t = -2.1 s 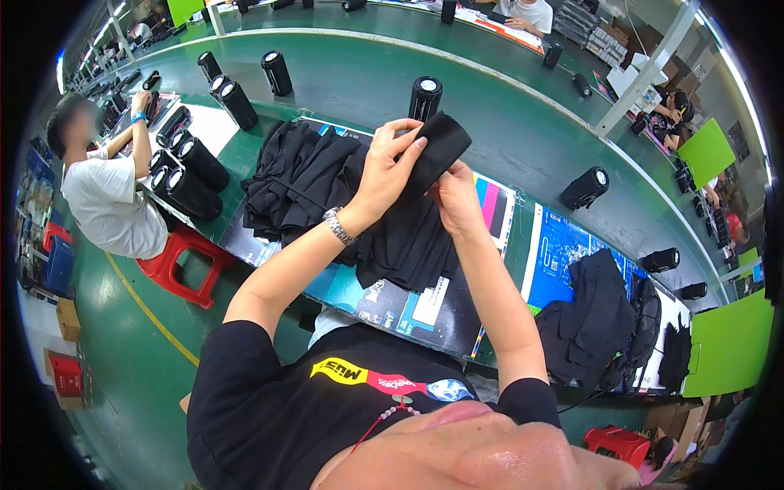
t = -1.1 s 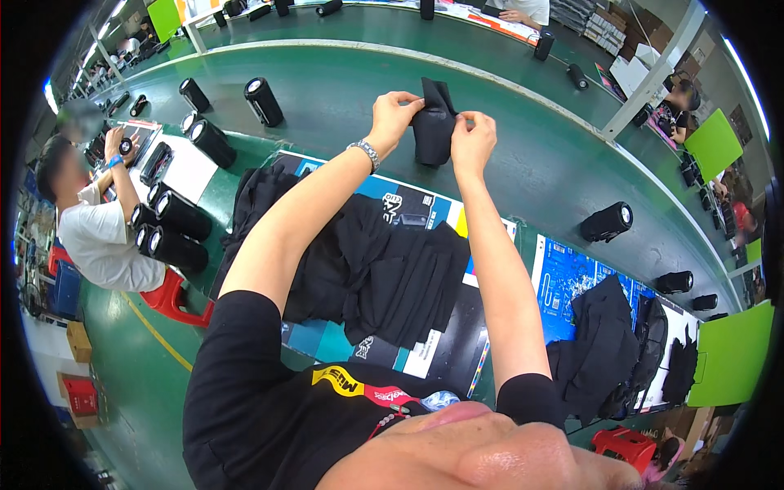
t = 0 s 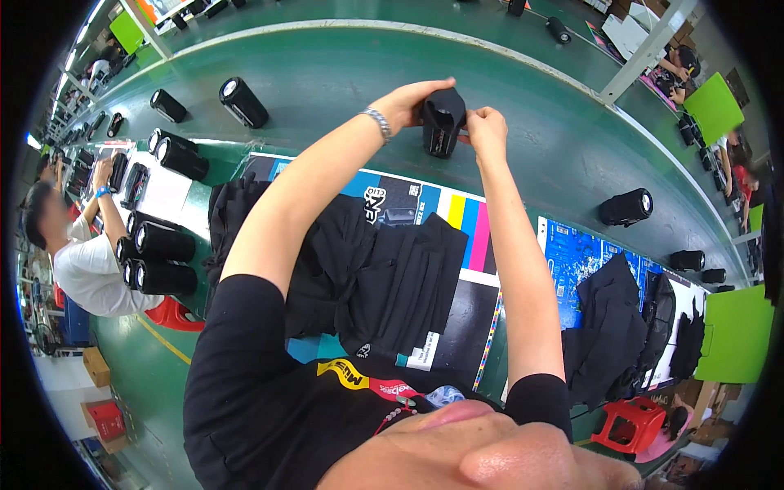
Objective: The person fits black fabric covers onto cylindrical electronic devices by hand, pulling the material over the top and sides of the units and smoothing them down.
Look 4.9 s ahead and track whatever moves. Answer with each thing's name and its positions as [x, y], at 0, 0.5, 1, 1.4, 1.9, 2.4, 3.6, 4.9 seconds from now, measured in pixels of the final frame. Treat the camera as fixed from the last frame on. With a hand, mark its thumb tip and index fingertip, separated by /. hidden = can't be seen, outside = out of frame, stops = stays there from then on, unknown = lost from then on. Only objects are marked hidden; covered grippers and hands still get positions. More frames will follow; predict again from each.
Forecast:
black cylindrical speaker: [441, 132] [441, 132] [486, 133] [512, 121] [525, 143] [547, 153] [545, 163] [572, 178]
black fabric cover: [442, 110] [447, 124] [470, 138] [496, 116] [521, 133] [525, 143] [535, 169] [568, 178]
left hand: [447, 85]/[447, 97] [437, 121]/[438, 120] [460, 93]/[456, 98] [466, 84]/[464, 91] [509, 111]/[512, 102] [521, 114]/[510, 107] [514, 119]/[535, 142] [375, 313]/[378, 289]
right hand: [471, 112]/[470, 118] [479, 133]/[480, 133] [485, 149]/[486, 149] [499, 126]/[482, 136] [469, 151]/[503, 127] [499, 148]/[510, 133] [546, 136]/[532, 136] [552, 162]/[583, 170]

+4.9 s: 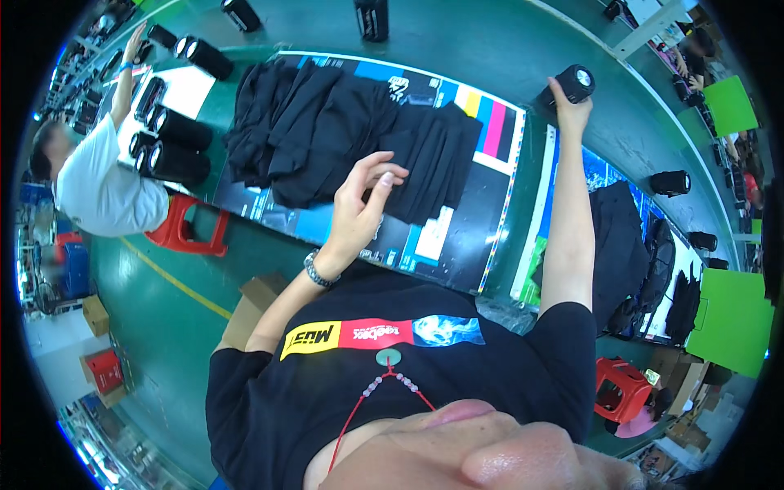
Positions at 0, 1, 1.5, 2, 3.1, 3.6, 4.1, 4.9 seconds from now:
black cylindrical speaker: [568, 88] [592, 101] stops
black cylindrical speaker: [371, 17] [371, 17] [371, 17] [371, 17] [371, 17] [371, 17] [371, 17] [485, 44]
black fabric cover: [566, 92] [589, 104] stops
black fabric cover: hidden [437, 142] [388, 134] [405, 131] [442, 43] [456, 36] [472, 41] [478, 63]
black fabric cover: hidden [473, 145] [468, 163] [447, 158] [476, 88] [481, 73] [504, 82] hidden
left hand: [387, 175]/[391, 154] [414, 145]/[395, 109] [365, 105]/[376, 106] [380, 96]/[406, 100] [422, 24]/[427, 24] [438, 20]/[439, 24] [479, 16]/[483, 26] [490, 18]/[489, 16]
right hand: [551, 80]/[581, 95] [504, 128]/[481, 103] [518, 127]/[502, 121] [427, 115]/[437, 108] [469, 32]/[475, 33] [475, 25]/[474, 26] [494, 38]/[489, 39] [498, 66]/[498, 64]

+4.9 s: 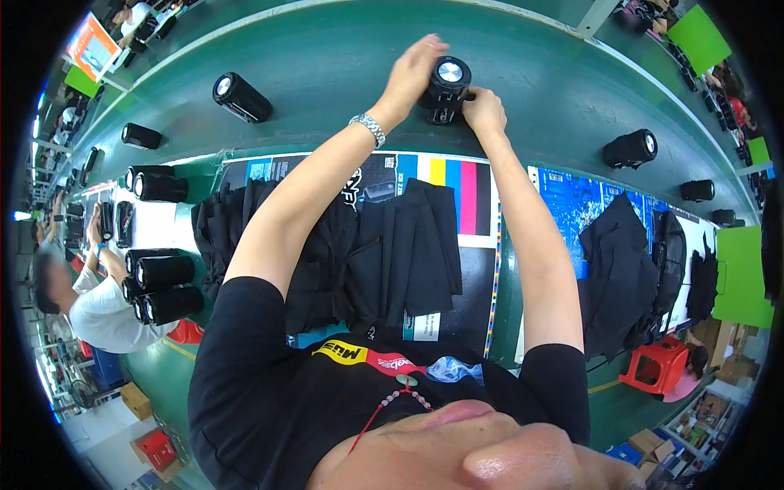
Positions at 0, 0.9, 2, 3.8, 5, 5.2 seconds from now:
black cylindrical speaker: [446, 89] [457, 93] [489, 97] [539, 112] [591, 198] [591, 198]
black fabric cover: [446, 96] [458, 83] [493, 84] [536, 116] [587, 200] [587, 200]
black fabric cover: hidden hidden [535, 137] hidden [427, 228] [416, 222]
black fabric cover: hidden hidden hidden hidden [467, 197] [476, 182]
left hand: [445, 52]/[443, 46] [456, 54]/[455, 46] [458, 18]/[468, 28] [437, 242]/[450, 230] [399, 188]/[398, 187] [397, 185]/[404, 191]
right hand: [468, 99]/[468, 95] [437, 96]/[479, 70] [524, 77]/[527, 78] [514, 108]/[554, 103] [436, 196]/[439, 182] [460, 175]/[462, 164]

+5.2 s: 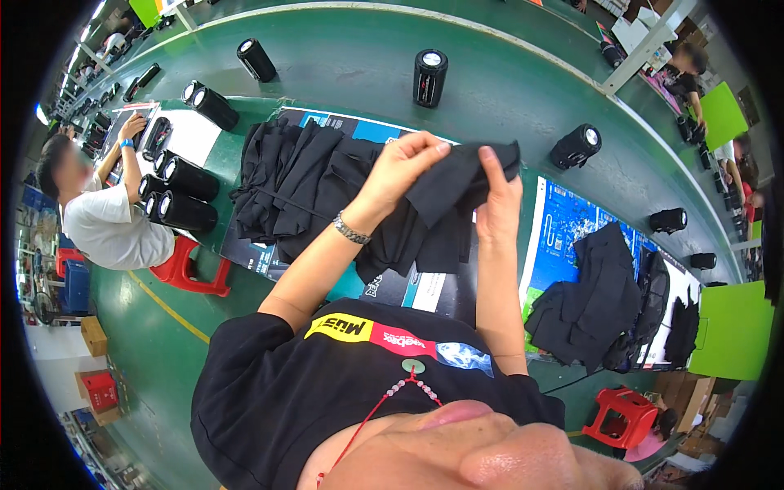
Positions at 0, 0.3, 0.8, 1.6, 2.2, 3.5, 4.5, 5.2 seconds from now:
black cylindrical speaker: [429, 78] [429, 78] [429, 78] [429, 78] [429, 78] [502, 97] [506, 103] [506, 111]
black fabric cover: [451, 181] [440, 148] [441, 185] [461, 79] [487, 83] [493, 113] [498, 100] [510, 103]
black fabric cover: [502, 162] [470, 197] [482, 148] [490, 84] [508, 103] [517, 121] hidden hidden
left hand: [445, 145]/[448, 153] [418, 129]/[424, 132] [429, 157]/[440, 162] [449, 62]/[451, 62] [467, 69]/[473, 74] [494, 95]/[487, 96] [502, 80]/[496, 73] [513, 91]/[508, 86]
right hand: [492, 151]/[494, 148] [485, 147]/[475, 152] [460, 144]/[458, 135] [487, 67]/[495, 68] [505, 73]/[504, 72] [518, 123]/[523, 126] [486, 108]/[522, 99] [493, 113]/[527, 109]

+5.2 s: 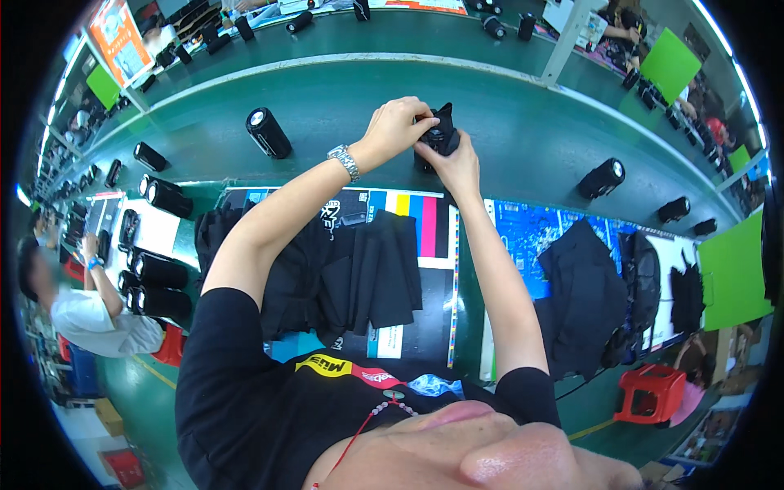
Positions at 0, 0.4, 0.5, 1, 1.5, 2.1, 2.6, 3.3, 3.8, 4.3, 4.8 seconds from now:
black cylindrical speaker: [435, 141] [450, 143] [450, 143] [465, 147] [470, 155] stops
black fabric cover: [440, 131] [454, 130] [454, 130] [465, 153] stops
black fabric cover: hidden [499, 157] [484, 143] [486, 132] [530, 180] [410, 187] [401, 184] [332, 114] [368, 114] [371, 127] [388, 137]
left hand: [435, 120]/[429, 115] [426, 83]/[433, 89] [428, 92]/[444, 102] [441, 121]/[464, 138] [426, 124]/[434, 136] [394, 169]/[392, 162] [379, 159]/[386, 161] [311, 106]/[313, 106] [345, 113]/[347, 124] [353, 118]/[353, 122] [368, 124]/[368, 126]
right hand: [421, 148]/[459, 132] [490, 121]/[490, 125] [482, 99]/[475, 108] [477, 125]/[473, 133] [556, 165]/[529, 151] [434, 185]/[408, 180] [418, 173]/[413, 159] [350, 97]/[355, 96] [385, 114]/[383, 120] [378, 125]/[383, 128] [405, 140]/[410, 141]

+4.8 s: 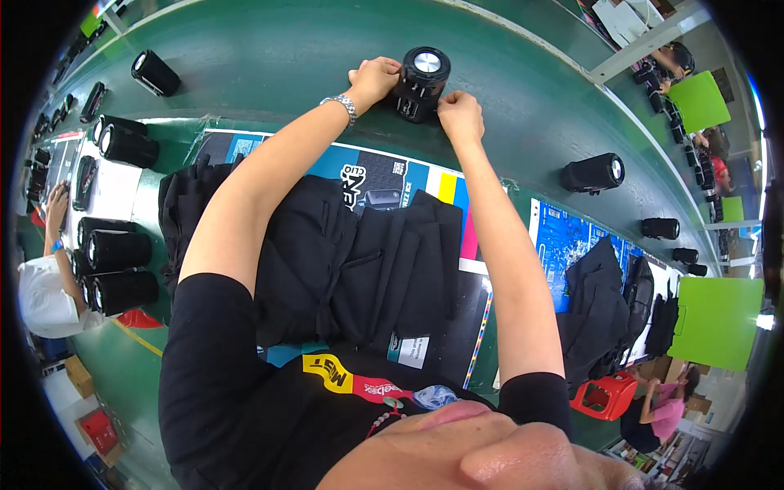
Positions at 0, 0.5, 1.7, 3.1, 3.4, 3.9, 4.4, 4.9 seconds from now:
black cylindrical speaker: [420, 85] [426, 88] [494, 213] [501, 120] [496, 125] [504, 125] [522, 139] [545, 153]
black fabric cover: [418, 91] [425, 91] [485, 204] [509, 103] [516, 109] [509, 116] [518, 144] [541, 157]
left hand: [395, 69]/[393, 71] [441, 44]/[423, 59] [429, 82]/[508, 111] [521, 82]/[512, 80] [528, 85]/[522, 79] [501, 65]/[518, 89] [496, 96]/[502, 117] [461, 122]/[460, 128]
right hand: [442, 100]/[446, 102] [434, 94]/[454, 85] [536, 200]/[474, 188] [488, 112]/[496, 97] [495, 118]/[506, 99] [548, 84]/[513, 80] [537, 120]/[525, 115] [437, 243]/[457, 235]

